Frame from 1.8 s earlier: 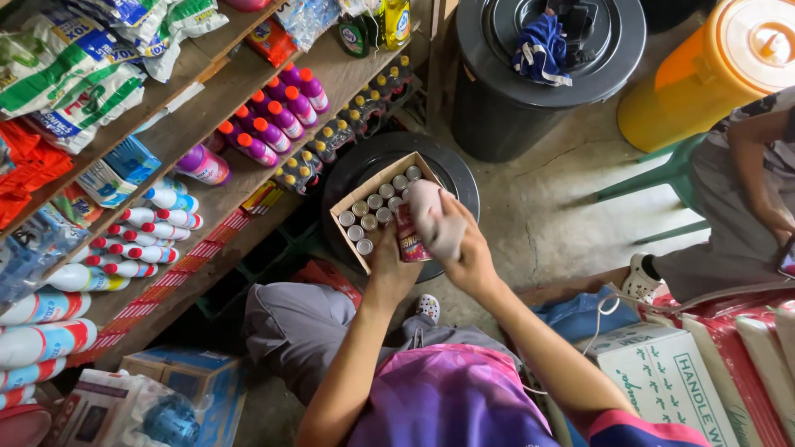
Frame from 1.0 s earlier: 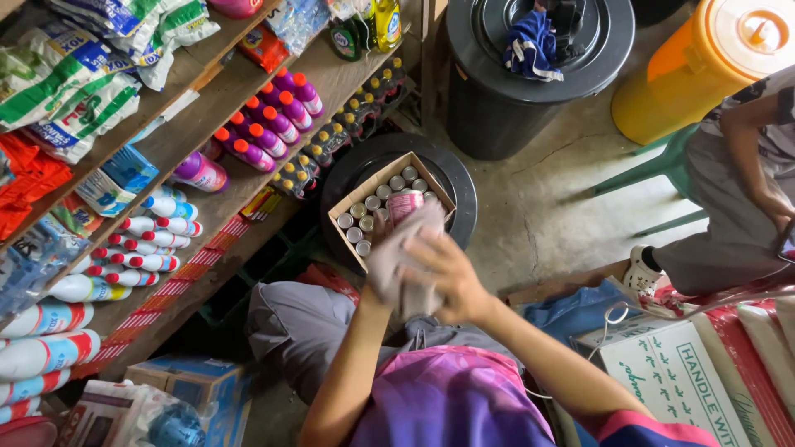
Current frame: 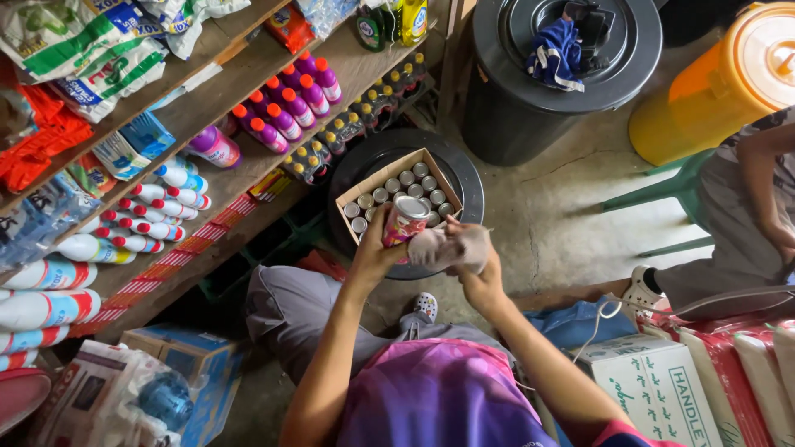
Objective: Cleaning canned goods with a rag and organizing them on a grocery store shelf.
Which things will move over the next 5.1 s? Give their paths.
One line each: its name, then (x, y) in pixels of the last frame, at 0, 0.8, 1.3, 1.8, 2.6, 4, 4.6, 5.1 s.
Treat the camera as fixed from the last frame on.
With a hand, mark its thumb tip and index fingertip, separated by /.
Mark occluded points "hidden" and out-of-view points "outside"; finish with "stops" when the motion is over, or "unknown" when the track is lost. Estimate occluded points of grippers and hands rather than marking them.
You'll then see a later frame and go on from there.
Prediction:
grey rag: (450, 247) (426, 227) (421, 246) (396, 237) (419, 231) (401, 250) (365, 208) outside
pink labelled can: (405, 221) (394, 227) (390, 234) (379, 211) (375, 211) (364, 224) (330, 234) outside
left hand: (419, 250)/(403, 206) (408, 247)/(397, 206) (407, 242)/(395, 206) (364, 209)/(386, 205) (360, 199)/(383, 194) (333, 224)/(328, 210) (358, 257)/(337, 227) unknown
right hand: (453, 253)/(450, 232) (441, 249)/(439, 241) (415, 245)/(430, 239) (408, 250)/(413, 245) (405, 228)/(425, 225) (409, 227)/(408, 213) (349, 223)/(348, 174) outside

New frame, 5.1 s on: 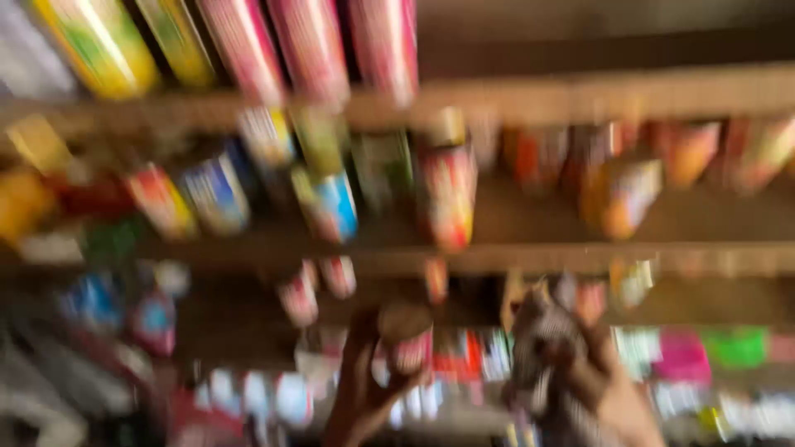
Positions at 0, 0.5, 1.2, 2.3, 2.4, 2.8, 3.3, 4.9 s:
grey rag: (547, 354) (563, 203) (552, 172) (553, 163) (553, 163) (549, 162) (549, 161) outside
pink labelled can: (405, 338) outside outside outside outside outside outside hidden
left hand: (429, 371)/(403, 315) (162, 23)/outside outside outside outside outside outside unknown
right hand: (566, 356)/(563, 314) (593, 151)/(583, 134) (559, 111)/(549, 124) (560, 107)/(555, 116) (560, 108)/(555, 116) (560, 109)/(553, 117) (561, 106)/(555, 116) outside

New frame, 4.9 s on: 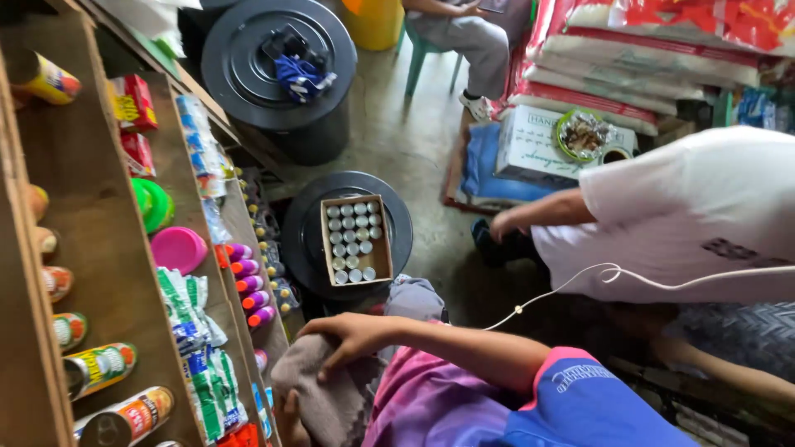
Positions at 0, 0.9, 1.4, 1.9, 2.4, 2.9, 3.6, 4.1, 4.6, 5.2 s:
grey rag: (317, 387) (362, 307) (402, 291) (424, 283) (427, 265) (368, 257) (366, 270) (391, 300) (378, 288) (391, 297)
pink labelled can: (369, 273) (369, 273) (369, 273) (356, 267) (360, 256) (339, 261) (372, 281) (360, 289) (366, 290) (359, 265)
right hand: (327, 377)/(300, 338) (367, 305)/(366, 307) (399, 287)/(402, 286) (423, 274)/(428, 278) (426, 258)/(429, 258) (375, 268)/(365, 257) (380, 282)/(366, 275) (414, 301)/(388, 302) (397, 293)/(372, 291) (413, 299)/(390, 305)

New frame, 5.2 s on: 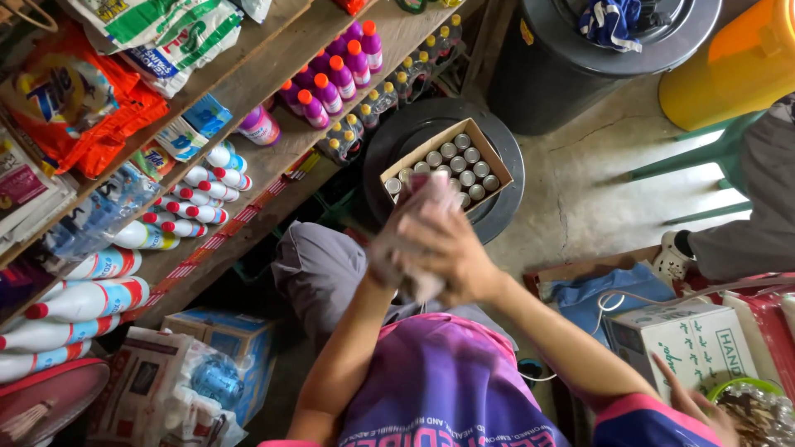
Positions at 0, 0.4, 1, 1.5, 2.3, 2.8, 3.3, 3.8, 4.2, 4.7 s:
grey rag: (410, 242) (411, 256) (455, 234) (459, 245) (436, 227) (429, 224) (426, 223) (446, 233) (438, 253) (446, 263)
pink labelled can: (429, 189) (427, 195) (448, 196) (461, 197) (417, 229) (401, 226) (402, 226) (406, 224) (403, 224) (396, 219)
left hand: (410, 219)/(425, 200) (412, 239)/(432, 208) (428, 223)/(441, 225) (431, 206)/(451, 202) (422, 236)/(424, 211) (417, 246)/(397, 206) (415, 247)/(402, 216) (433, 241)/(411, 212) (377, 208)/(399, 220) (381, 213)/(398, 218)
right hand: (420, 277)/(398, 245) (419, 294)/(399, 262) (452, 271)/(449, 232) (456, 279)/(449, 247) (439, 265)/(430, 230) (448, 248)/(423, 222) (442, 239)/(426, 218) (459, 257)/(444, 225) (456, 273)/(435, 239) (444, 254)/(438, 233)

